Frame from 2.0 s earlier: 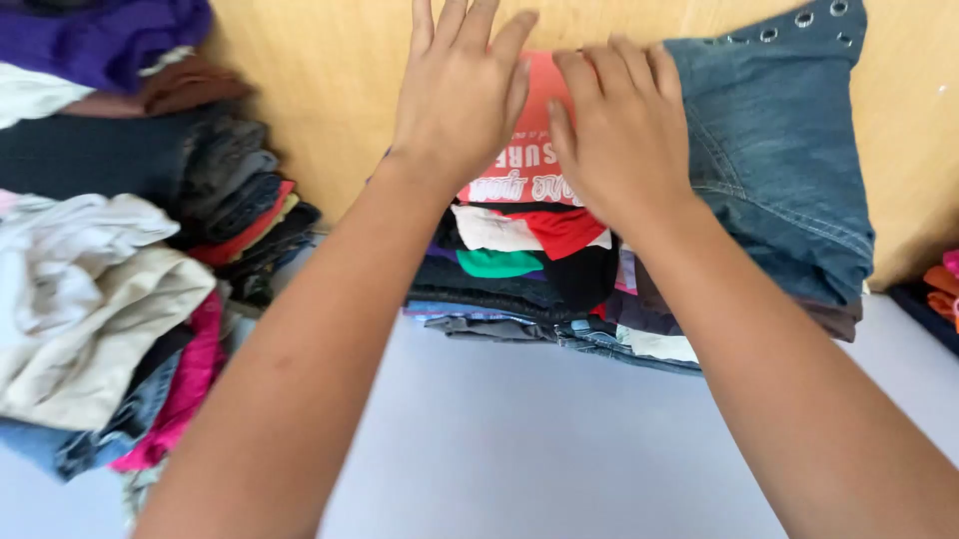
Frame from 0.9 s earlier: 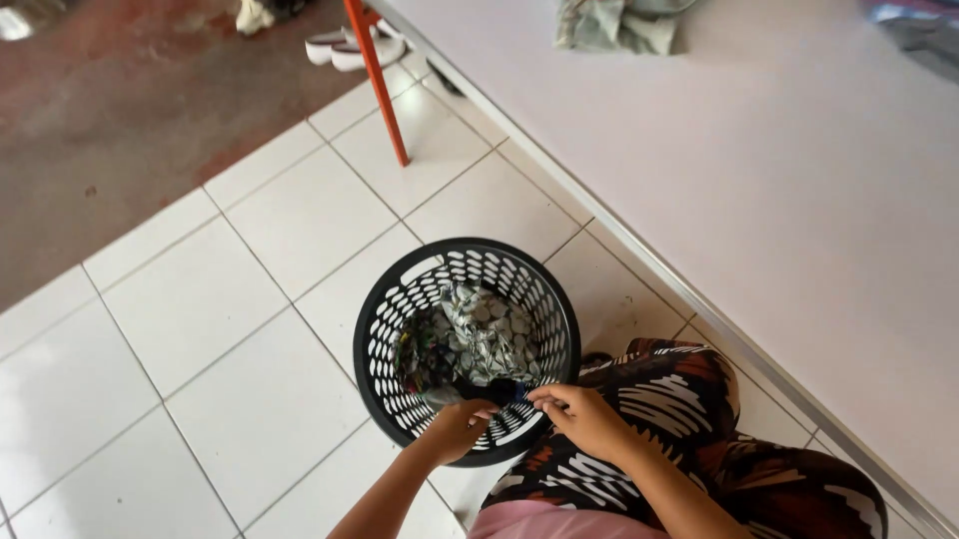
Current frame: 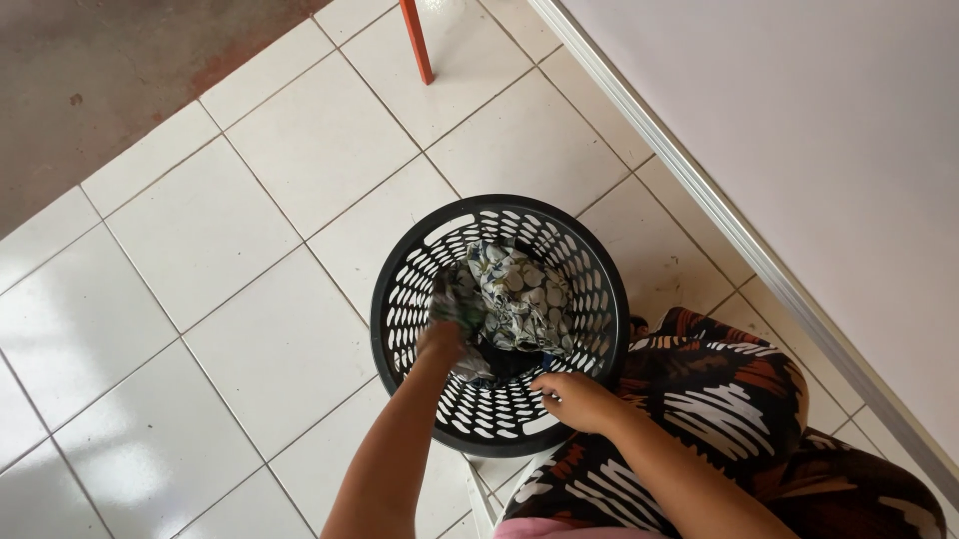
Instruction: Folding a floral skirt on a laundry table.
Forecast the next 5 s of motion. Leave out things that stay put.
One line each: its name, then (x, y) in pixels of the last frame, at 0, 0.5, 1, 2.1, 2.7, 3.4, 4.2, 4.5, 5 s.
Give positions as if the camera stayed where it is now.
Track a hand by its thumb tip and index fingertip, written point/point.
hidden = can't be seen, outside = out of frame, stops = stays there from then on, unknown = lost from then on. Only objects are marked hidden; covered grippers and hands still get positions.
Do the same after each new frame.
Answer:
multicolored floral garment: (456, 304) (591, 385) outside outside outside outside outside hidden outside
left hand: (460, 354)/(453, 350) (612, 411)/(607, 356) (738, 500)/(748, 448) outside outside outside unknown
right hand: (546, 399)/(532, 388) (585, 387)/(578, 347) outside outside outside outside unknown

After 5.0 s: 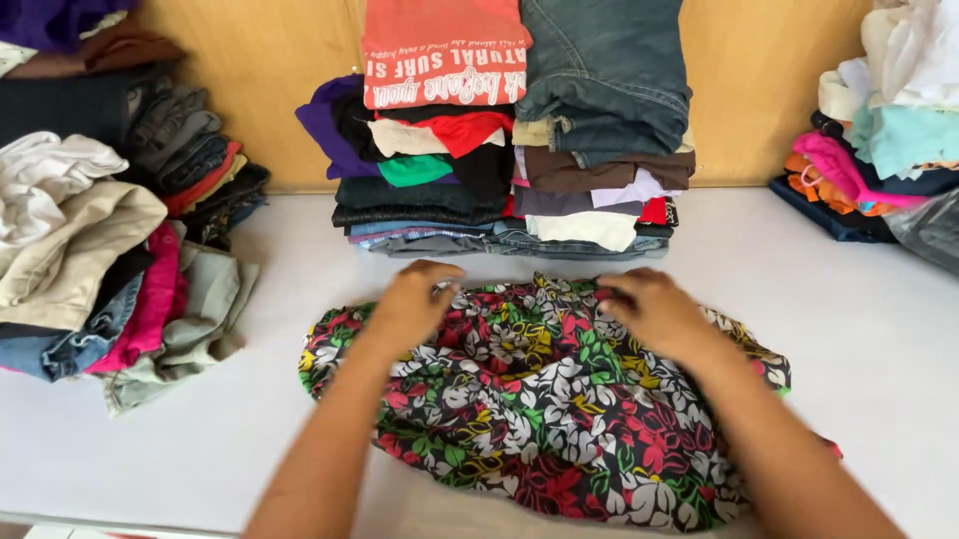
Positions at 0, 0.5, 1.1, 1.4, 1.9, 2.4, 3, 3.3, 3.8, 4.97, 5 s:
multicolored floral garment: (551, 397) (556, 397) (552, 390) (550, 386) (552, 396) (564, 407) (560, 409) (550, 405) (561, 362) (508, 390) (509, 388)
left hand: (458, 293)/(468, 278) (452, 280)/(454, 278) (463, 286)/(463, 287) (414, 270)/(429, 261) (498, 317)/(495, 314) (553, 383)/(544, 368) (499, 313)/(495, 335) (449, 272)/(457, 290) (388, 293)/(402, 317) (478, 287)/(489, 276) (492, 289)/(500, 279)
right hand: (605, 305)/(596, 284) (633, 293)/(623, 278) (670, 281)/(662, 272) (664, 279)/(650, 262) (592, 327)/(553, 286) (603, 340)/(606, 326) (629, 308)/(625, 277) (641, 318)/(646, 309) (725, 297)/(700, 316) (606, 302)/(601, 284) (607, 309)/(601, 289)

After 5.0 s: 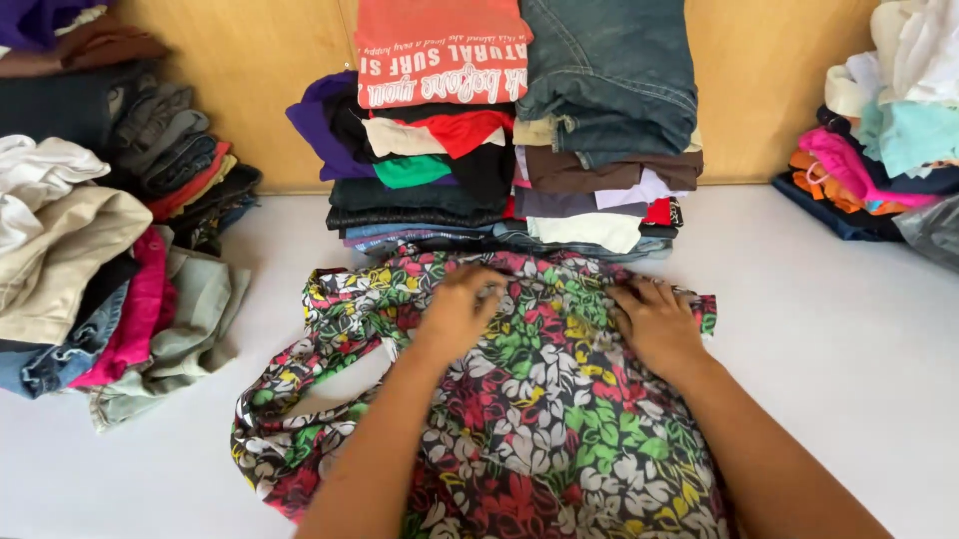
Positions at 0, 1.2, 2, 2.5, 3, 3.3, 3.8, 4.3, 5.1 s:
multicolored floral garment: (517, 397) (510, 403) (522, 402) (528, 415) (517, 413) (518, 407) (552, 405) (547, 411) (569, 387)
left hand: (499, 295)/(507, 284) (463, 330)/(452, 335) (465, 326)/(471, 268) (454, 300)/(465, 289) (453, 310)/(452, 302) (455, 271)/(467, 258) (555, 391)/(539, 379) (381, 313)/(362, 301) (420, 298)/(426, 294)
right hand: (616, 313)/(610, 293) (654, 279)/(640, 259) (714, 247)/(710, 244) (588, 328)/(569, 322) (532, 387)/(517, 374) (554, 342)/(555, 314) (609, 335)/(636, 344) (618, 317)/(642, 332) (463, 437)/(454, 423)

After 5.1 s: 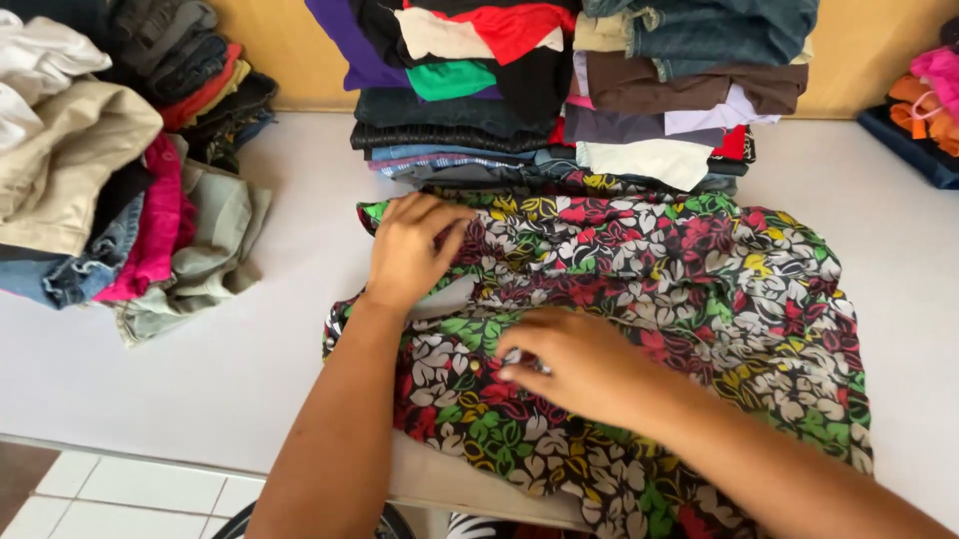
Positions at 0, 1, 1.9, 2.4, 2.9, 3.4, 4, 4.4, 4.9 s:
multicolored floral garment: (629, 329) (667, 314) (629, 344) (632, 345) (635, 346) (642, 337) (638, 345) (635, 345) (645, 317)
left hand: (464, 224)/(470, 219) (414, 261)/(428, 241) (513, 271)/(519, 265) (502, 254)/(501, 251) (520, 263)/(517, 249) (490, 236)/(483, 231) (554, 269)/(543, 224) (543, 267)/(540, 256) (521, 251)/(515, 237)
right hand: (509, 375)/(500, 360) (553, 301)/(547, 289) (566, 281)/(564, 264) (566, 292)/(583, 288) (580, 255)/(579, 244) (617, 253)/(606, 234) (566, 264)/(571, 257) (560, 273)/(559, 248) (545, 328)/(536, 322)

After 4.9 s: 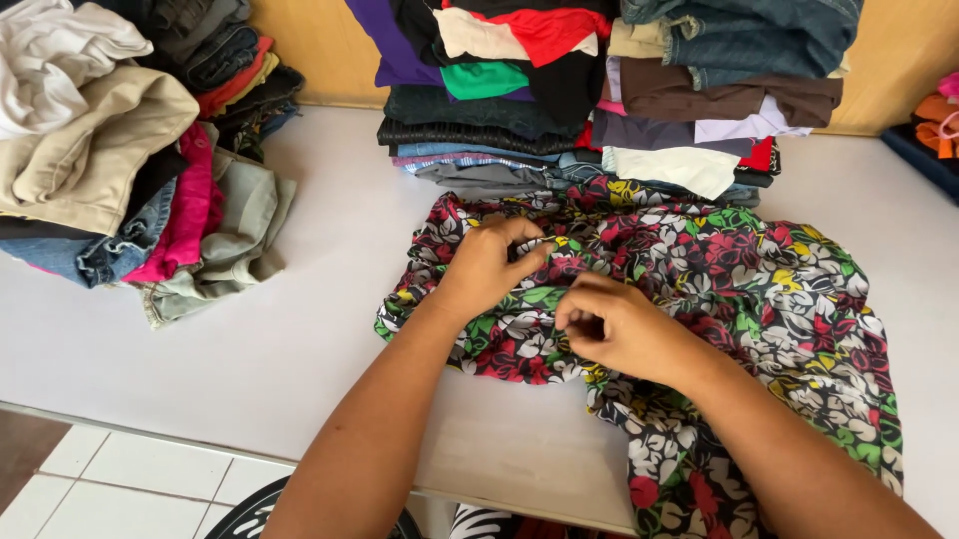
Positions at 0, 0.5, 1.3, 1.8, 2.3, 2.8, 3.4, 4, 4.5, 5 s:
multicolored floral garment: (674, 322) (669, 322) (694, 316) (709, 326) (702, 332) (706, 332) (714, 332) (720, 333) (716, 334) (697, 338)
left hand: (549, 251)/(543, 236) (548, 259)/(551, 239) (550, 229)/(550, 217) (582, 252)/(587, 241) (569, 272)/(586, 256) (579, 245)/(581, 243) (590, 248)/(587, 239) (589, 241)/(592, 229) (592, 249)/(597, 234) (489, 214)/(501, 207)
right hand: (572, 328)/(563, 322) (562, 311)/(554, 304) (568, 287)/(564, 281) (594, 254)/(596, 248) (602, 255)/(602, 251) (592, 257)/(604, 246) (591, 248)/(600, 232) (591, 250)/(603, 250) (610, 251)/(603, 245) (600, 287)/(583, 247)

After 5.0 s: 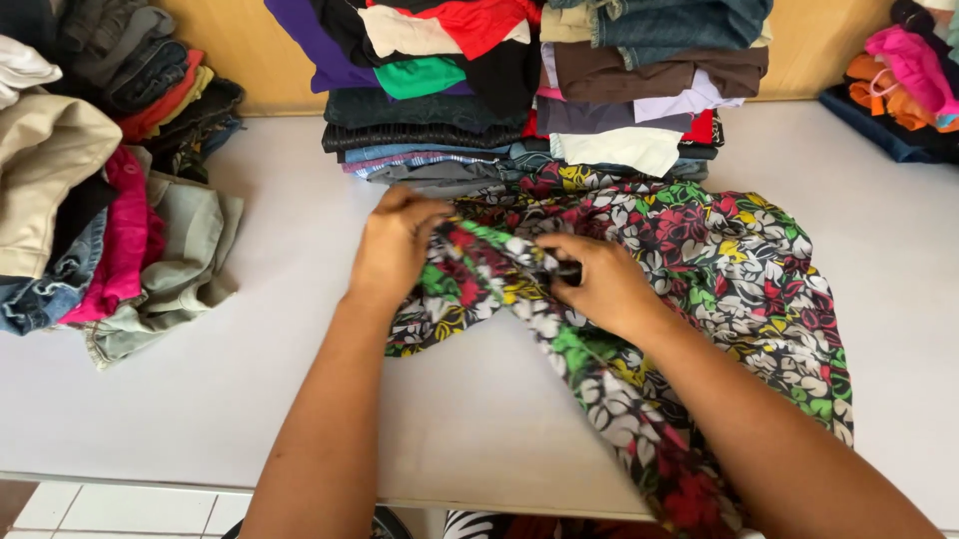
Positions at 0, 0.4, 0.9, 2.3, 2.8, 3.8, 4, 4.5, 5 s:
multicolored floral garment: (652, 322) (634, 331) stops
left hand: (441, 218)/(451, 210) (436, 231)/(457, 226) (502, 298)/(508, 288) (531, 268)/(525, 274) (531, 275)/(530, 274) (537, 251)/(538, 246) (533, 258)/(538, 257) (541, 246)/(538, 244) (538, 250)/(542, 243)
right hand: (556, 281)/(536, 243) (591, 257)/(566, 238) (542, 254)/(536, 245) (544, 269)/(533, 265) (550, 271)/(540, 260) (552, 258)/(547, 246) (551, 252)/(547, 244) (546, 262)/(543, 247) (554, 263)/(553, 244)

